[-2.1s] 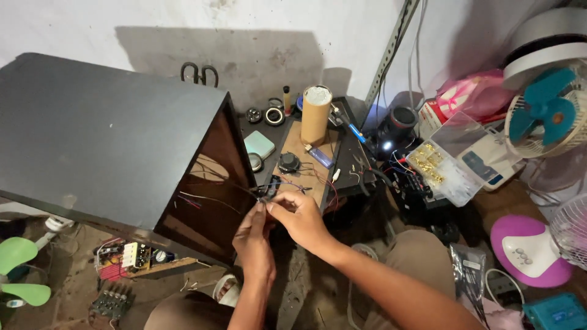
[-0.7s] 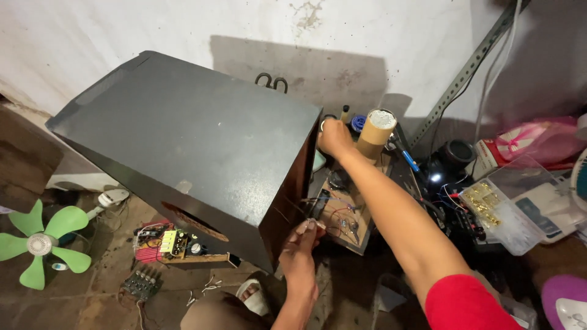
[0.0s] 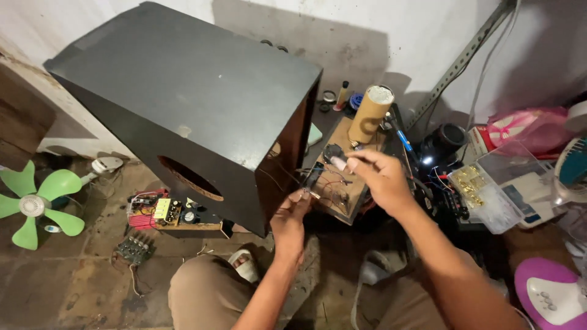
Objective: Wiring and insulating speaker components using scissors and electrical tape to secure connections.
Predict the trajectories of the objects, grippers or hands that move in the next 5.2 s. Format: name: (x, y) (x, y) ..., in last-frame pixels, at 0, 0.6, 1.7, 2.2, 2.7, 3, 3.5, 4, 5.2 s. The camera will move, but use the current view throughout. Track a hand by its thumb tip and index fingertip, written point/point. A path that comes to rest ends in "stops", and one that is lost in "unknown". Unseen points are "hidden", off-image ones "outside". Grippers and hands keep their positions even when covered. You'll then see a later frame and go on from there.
black electrical tape roll: (338, 162) (341, 196) (351, 209) (338, 207) (337, 205) (339, 204) (338, 202) (349, 205) (352, 185)
speaker wires with spade connectors: (305, 190) (307, 194) (322, 198) (315, 193) (313, 196) (315, 197) (315, 200) (318, 205) (291, 194)
left hand: (309, 196)/(309, 190) (323, 205)/(312, 193) (330, 205)/(333, 197) (321, 200)/(320, 200) (308, 195)/(314, 198) (314, 195)/(318, 200) (311, 202)/(319, 207) (318, 210)/(324, 212) (304, 201)/(289, 194)
right hand: (350, 162)/(345, 154) (352, 177)/(340, 179) (341, 186)/(333, 186) (334, 192)/(331, 188) (326, 206)/(323, 192) (326, 205)/(324, 194) (323, 206)/(321, 192) (335, 211)/(332, 208) (339, 192)/(341, 172)

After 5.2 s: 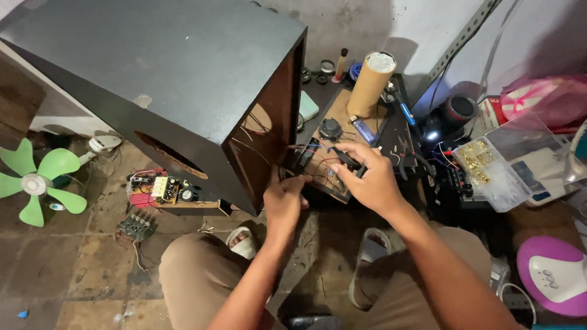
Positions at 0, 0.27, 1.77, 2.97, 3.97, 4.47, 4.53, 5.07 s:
black electrical tape roll: (347, 160) (347, 160) (326, 160) (331, 158) (326, 157) (330, 157) stops
speaker wires with spade connectors: (285, 171) (276, 163) (303, 163) (306, 160) (302, 159) (305, 159) stops
left hand: (298, 178)/(284, 171) (276, 165)/(290, 160) (303, 165)/(304, 157) (312, 168)/(301, 160) (309, 161)/(300, 151) (309, 162)/(299, 151) (308, 162)/(299, 151) (317, 167)/(301, 150)
right hand: (335, 169)/(336, 148) (333, 167)/(334, 147) (318, 171)/(319, 150) (321, 168)/(326, 146) (317, 167)/(320, 147) (322, 166)/(328, 142) stops

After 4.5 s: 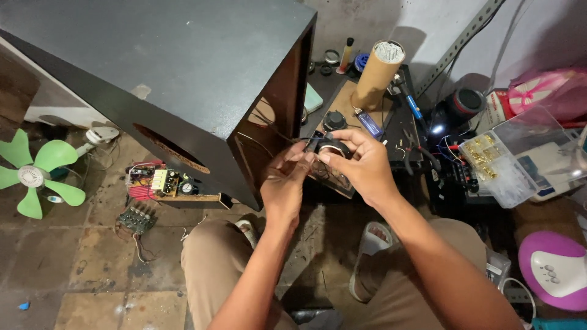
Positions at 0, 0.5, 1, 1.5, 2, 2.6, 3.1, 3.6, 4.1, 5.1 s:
black electrical tape roll: (332, 149) (334, 151) (337, 151) (338, 151) (333, 154) (354, 140) (384, 123) (372, 123) stops
speaker wires with spade connectors: (306, 151) (308, 153) (310, 153) (309, 154) (310, 154) (306, 154) (309, 152) (311, 151) (318, 155) (319, 150)
left hand: (310, 155)/(300, 143) (318, 160)/(302, 143) (315, 162)/(287, 140) (316, 161)/(291, 139) (316, 159)/(291, 143) (314, 160)/(288, 144) (316, 159)/(292, 149) (319, 160)/(293, 147) (319, 157)/(292, 144) (317, 155)/(318, 155)
right hand: (323, 160)/(329, 136) (322, 159)/(331, 136) (328, 154)/(337, 133) (328, 153)/(339, 133) (322, 159)/(331, 141) (369, 126)/(363, 118) (396, 115)/(400, 107) (382, 121)/(393, 118) (332, 174)/(328, 161) (332, 160)/(327, 156)

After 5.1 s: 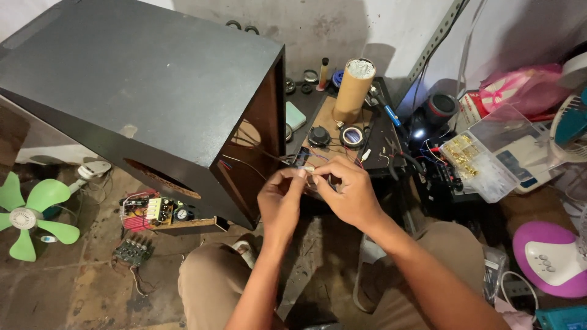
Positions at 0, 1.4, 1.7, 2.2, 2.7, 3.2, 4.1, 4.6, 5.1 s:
speaker wires with spade connectors: (304, 169) (292, 171) (297, 170) (299, 171) (298, 166) (301, 158) (308, 149) stops
left hand: (303, 173)/(304, 173) (295, 169)/(297, 172) (298, 172)/(297, 174) (303, 177)/(302, 175) (296, 175)/(292, 163) (304, 162)/(299, 153) (308, 156)/(306, 144) (305, 156)/(305, 146) (307, 157)/(305, 151)
right hand: (317, 177)/(311, 173) (328, 193)/(320, 188) (313, 179)/(309, 154) (308, 171)/(302, 169) (309, 168)/(303, 163) (313, 154)/(306, 150) (311, 151)/(310, 142) (312, 148)/(309, 141) (307, 151)/(304, 133)

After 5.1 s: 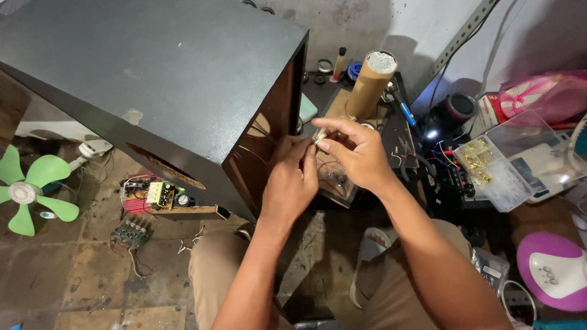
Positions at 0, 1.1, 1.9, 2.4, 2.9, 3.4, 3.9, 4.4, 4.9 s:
black electrical tape roll: (368, 126) (368, 126) (368, 126) (368, 126) (365, 130) (366, 131) (335, 139) (330, 149) (322, 153)
left hand: (317, 150)/(315, 143) (318, 147)/(317, 142) (311, 148)/(315, 143) (303, 145)/(313, 152) (303, 141)/(313, 145) (304, 143)/(315, 146) (310, 143)/(311, 140) stops
right hand: (317, 144)/(315, 124) (319, 138)/(317, 122) (315, 134)/(315, 115) (378, 104)/(377, 92) (380, 129)/(383, 135) (371, 128)/(379, 127) (332, 151)/(343, 142) (318, 150)/(323, 138) (320, 147)/(316, 141)

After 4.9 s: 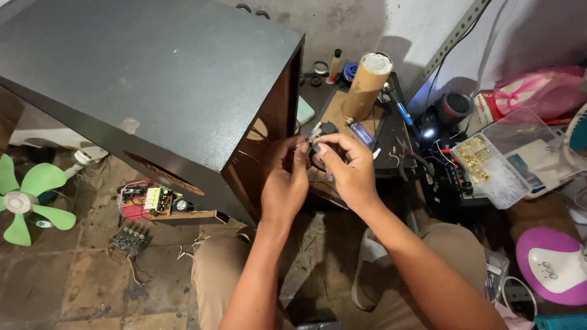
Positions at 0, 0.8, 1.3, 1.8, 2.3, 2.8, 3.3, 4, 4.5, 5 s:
black electrical tape roll: (320, 156) (320, 159) (318, 159) (305, 165) (324, 153) (315, 160) (314, 162) (313, 163) (297, 164) (299, 167)
speaker wires with spade connectors: (310, 139) (312, 140) (312, 140) (309, 141) (308, 142) (312, 140) (310, 143) (313, 146) (315, 150) (319, 156)
left hand: (308, 148)/(307, 141) (308, 149)/(311, 141) (310, 148)/(312, 141) (306, 145)/(308, 141) (301, 143)/(306, 141) (306, 144)/(311, 144) (308, 148)/(312, 148) (310, 154)/(312, 157) (309, 158)/(312, 155) (316, 162)/(317, 160)
right hand: (318, 150)/(314, 144) (314, 144)/(317, 148) (314, 142)/(316, 146) (310, 145)/(313, 145) (309, 149)/(313, 140) (314, 142)/(316, 138) (313, 142)/(312, 139) (314, 151)/(314, 146) (333, 149)/(330, 157) (313, 142)/(314, 145)

